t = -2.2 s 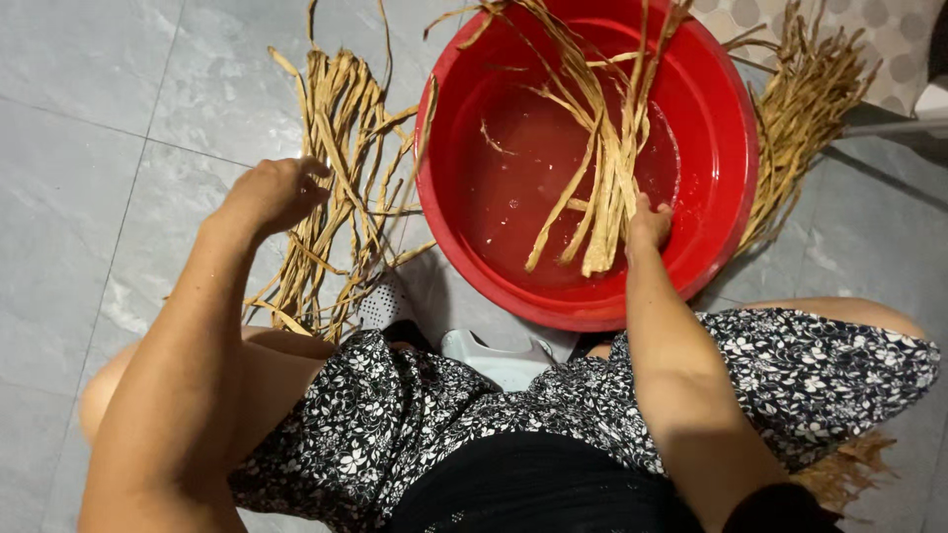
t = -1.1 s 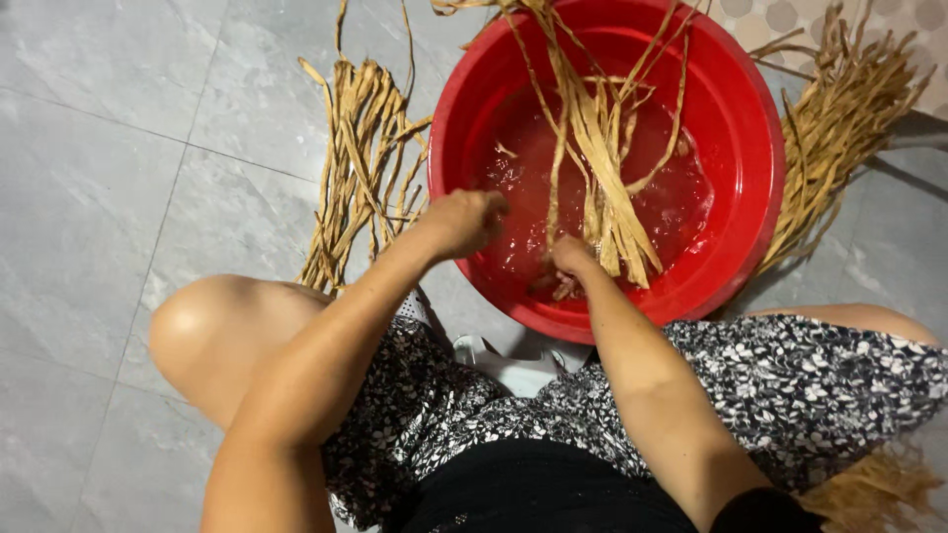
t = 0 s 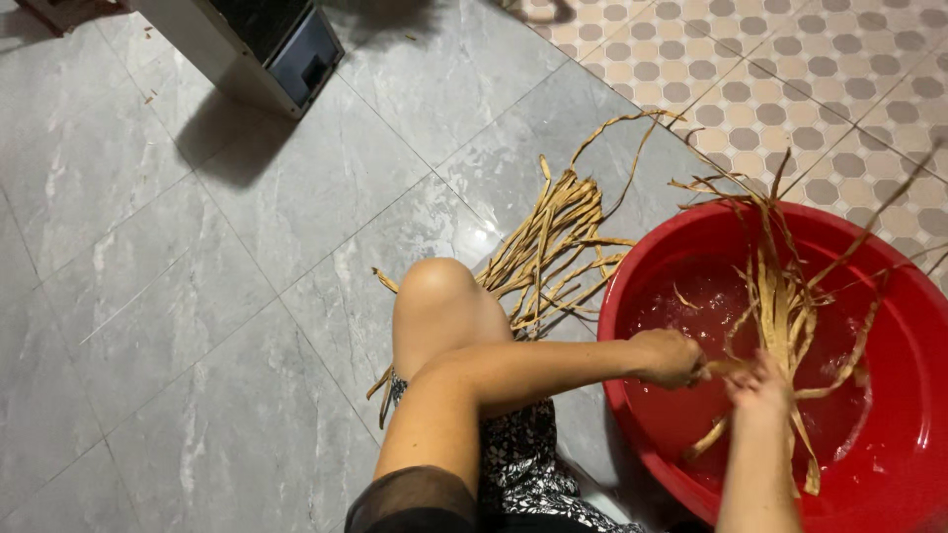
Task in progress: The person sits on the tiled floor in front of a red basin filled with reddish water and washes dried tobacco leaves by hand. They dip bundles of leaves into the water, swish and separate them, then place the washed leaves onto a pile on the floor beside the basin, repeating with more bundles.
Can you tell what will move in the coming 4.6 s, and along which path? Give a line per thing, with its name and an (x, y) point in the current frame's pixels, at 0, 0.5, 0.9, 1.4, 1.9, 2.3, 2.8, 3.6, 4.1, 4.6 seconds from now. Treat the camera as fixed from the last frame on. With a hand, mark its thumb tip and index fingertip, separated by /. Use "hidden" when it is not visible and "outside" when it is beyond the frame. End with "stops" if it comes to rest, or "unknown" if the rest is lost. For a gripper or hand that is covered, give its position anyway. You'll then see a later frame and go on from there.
bunch of wet tobacco leaves: (779, 326) (775, 347) (774, 334) (770, 359) (782, 323) (679, 321) (706, 349) (716, 371) (769, 237) (704, 325)
left hand: (704, 377)/(693, 376) (676, 347)/(687, 334) (692, 362)/(685, 377) (697, 356)/(686, 366) (647, 285)/(667, 282) (659, 333)/(649, 343) (658, 384)/(636, 390) (658, 390)/(653, 402) (690, 251)/(711, 248) (663, 330)/(668, 327)
right hand: (768, 353)/(758, 353) (717, 310)/(686, 313) (794, 373)/(770, 369) (708, 315)/(688, 324) (767, 377)/(749, 377) (682, 384)/(678, 388) (670, 340)/(664, 341) (712, 364)/(694, 380) (674, 373)/(672, 385) (695, 320)/(673, 306)

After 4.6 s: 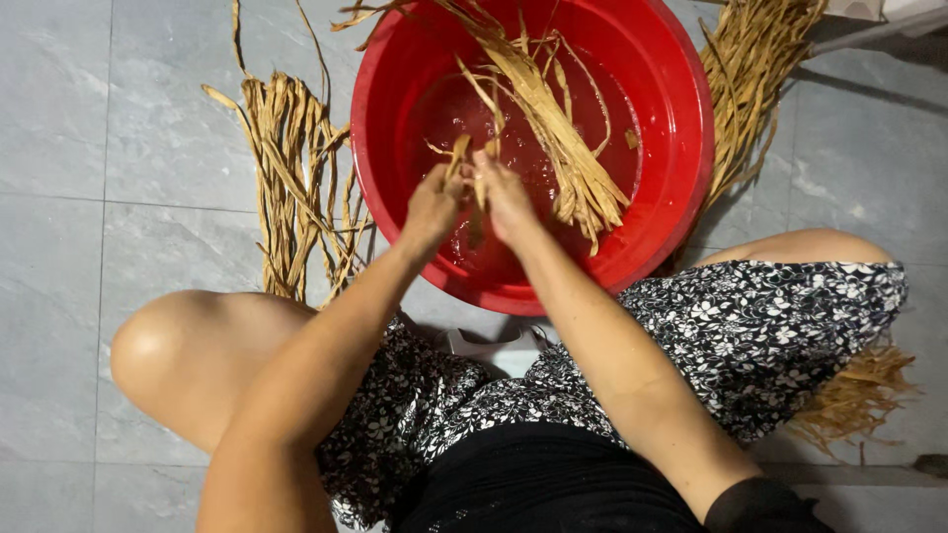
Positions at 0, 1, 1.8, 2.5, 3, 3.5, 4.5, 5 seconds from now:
bunch of wet tobacco leaves: (462, 160) (326, 79) (445, 155) (320, 99) (407, 151) (440, 171) (302, 106) (377, 142)
left hand: (464, 170)/(467, 162) (339, 98)/(356, 74) (468, 191)/(468, 206) (359, 119)/(376, 132) (437, 167)/(439, 179) (455, 194)/(457, 193) (332, 108)/(349, 112) (406, 148)/(423, 160)
right hand: (477, 141)/(454, 143) (558, 164)/(559, 179) (470, 154)/(465, 165) (578, 141)/(564, 145) (490, 156)/(483, 158) (486, 144)/(478, 145) (574, 169)/(569, 173) (567, 168)/(561, 169)

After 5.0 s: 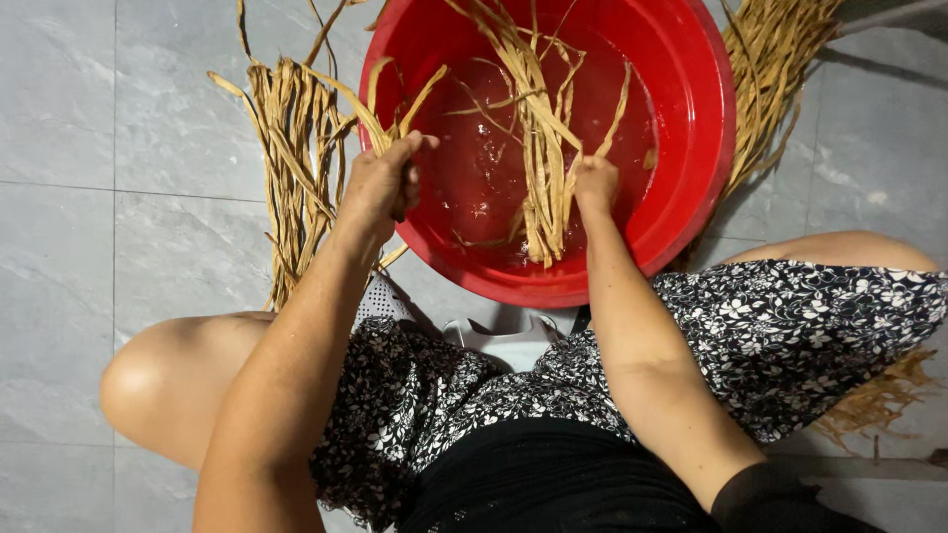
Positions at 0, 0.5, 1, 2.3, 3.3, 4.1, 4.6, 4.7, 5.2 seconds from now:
bunch of wet tobacco leaves: (385, 130) (455, 151) (449, 162) (393, 122) (399, 139) (451, 146) (485, 167) (472, 155) (270, 68)
left hand: (415, 136)/(432, 149) (470, 173)/(475, 180) (468, 198)/(469, 225) (421, 142)/(421, 151) (417, 169)/(427, 178) (465, 174)/(467, 165) (496, 207)/(491, 224) (475, 193)/(474, 214) (297, 69)/(315, 75)
right hand: (579, 155)/(572, 156) (493, 145)/(492, 146) (601, 150)/(588, 150) (544, 177)/(549, 183) (623, 137)/(603, 143) (497, 147)/(495, 149) (556, 151)/(542, 160) (588, 153)/(577, 156) (569, 160)/(565, 161)

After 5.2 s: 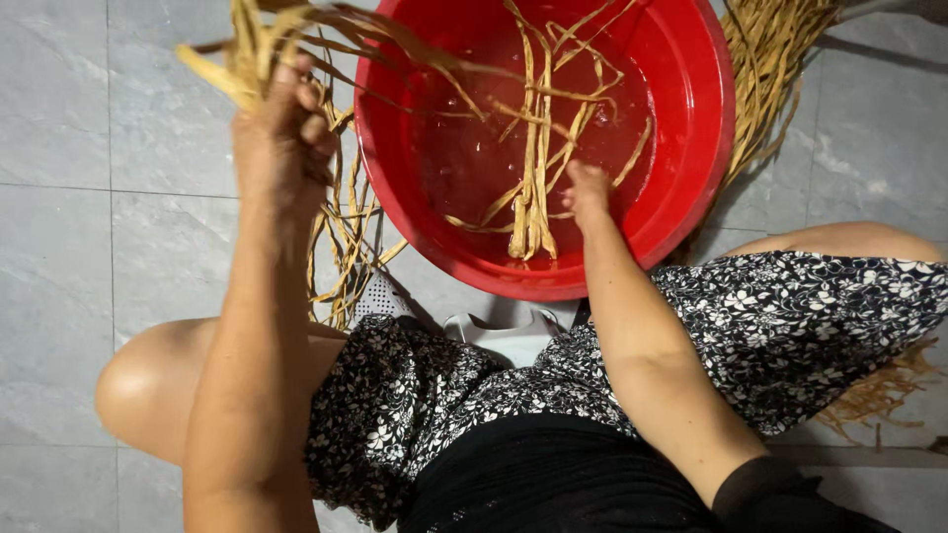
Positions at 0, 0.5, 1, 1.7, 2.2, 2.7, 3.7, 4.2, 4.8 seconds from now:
bunch of wet tobacco leaves: (264, 62) (394, 108) (449, 142) (243, 43) (313, 80) (358, 100) (394, 117) (325, 80) (446, 140)
left hand: (291, 63)/(310, 70) (430, 134)/(428, 130) (475, 173)/(474, 182) (283, 64)/(301, 82) (354, 91)/(354, 103) (398, 119)/(398, 131) (419, 153)/(420, 168) (363, 86)/(364, 97) (465, 175)/(463, 164)
right hand: (568, 153)/(564, 154) (597, 99)/(587, 92) (496, 132)/(485, 141) (633, 130)/(602, 141) (542, 183)/(540, 185) (570, 136)/(568, 138) (615, 120)/(598, 127) (506, 202)/(504, 200) (475, 159)/(471, 162)

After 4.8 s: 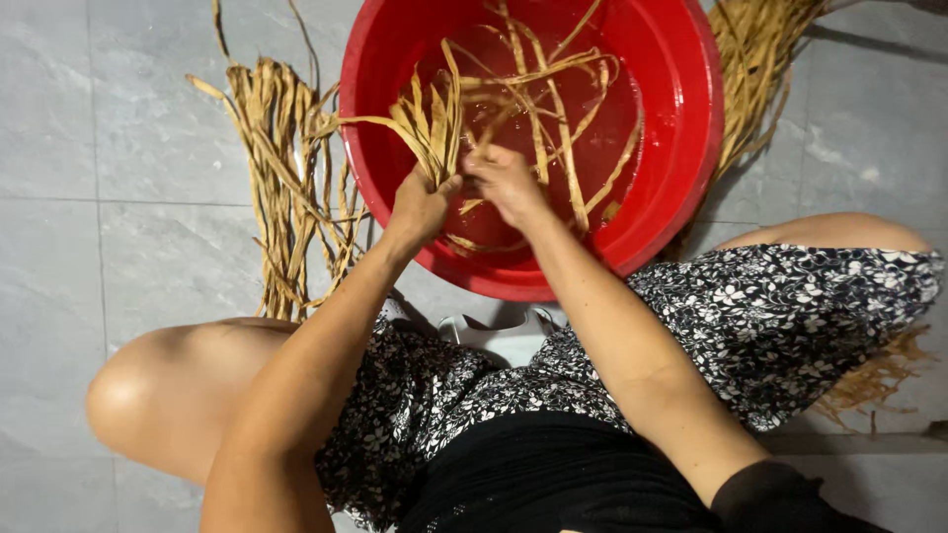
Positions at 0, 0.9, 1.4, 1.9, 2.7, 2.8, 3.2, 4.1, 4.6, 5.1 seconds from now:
bunch of wet tobacco leaves: (436, 141) (206, 58) (393, 116) (458, 146) (284, 73) (287, 77) (391, 117) (448, 137) (327, 69) (409, 124)
left hand: (456, 175)/(453, 164) (279, 94)/(278, 70) (425, 146)/(430, 149) (474, 190)/(469, 201) (312, 78)/(326, 81) (324, 80)/(329, 88) (429, 153)/(427, 157) (465, 182)/(466, 170) (365, 94)/(361, 116) (439, 157)/(437, 164)
right hand: (466, 159)/(462, 162) (594, 128)/(582, 139) (545, 119)/(538, 120) (498, 135)/(487, 146) (527, 167)/(521, 170) (528, 171)/(523, 177) (507, 158)/(497, 168) (495, 137)/(477, 135) (635, 91)/(597, 96) (494, 164)/(485, 161)

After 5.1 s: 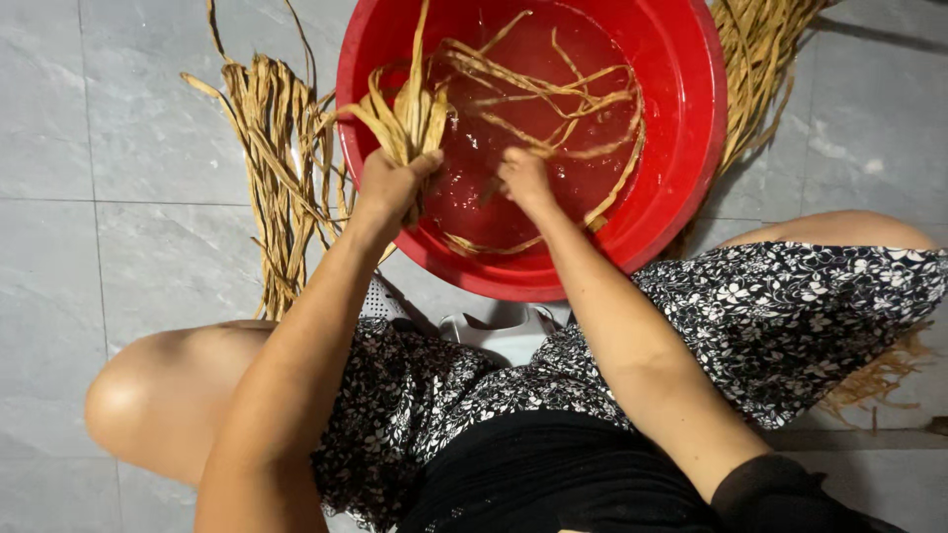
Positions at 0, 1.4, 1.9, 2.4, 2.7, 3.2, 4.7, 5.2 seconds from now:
bunch of wet tobacco leaves: (407, 121) (341, 84) (361, 99) (442, 120) (412, 114) (478, 143) (427, 105) (527, 183)
left hand: (438, 155)/(436, 162) (376, 110)/(373, 119) (388, 131)/(390, 131) (447, 177)/(446, 163) (438, 158)/(435, 155) (477, 202)/(478, 197) (423, 169)/(433, 163) (510, 267)/(489, 260)
right hand: (494, 161)/(485, 158) (479, 206)/(477, 168) (495, 234)/(491, 227) (464, 182)/(467, 178) (479, 135)/(478, 158) (542, 134)/(531, 136) (556, 78)/(514, 93) (522, 127)/(515, 125)

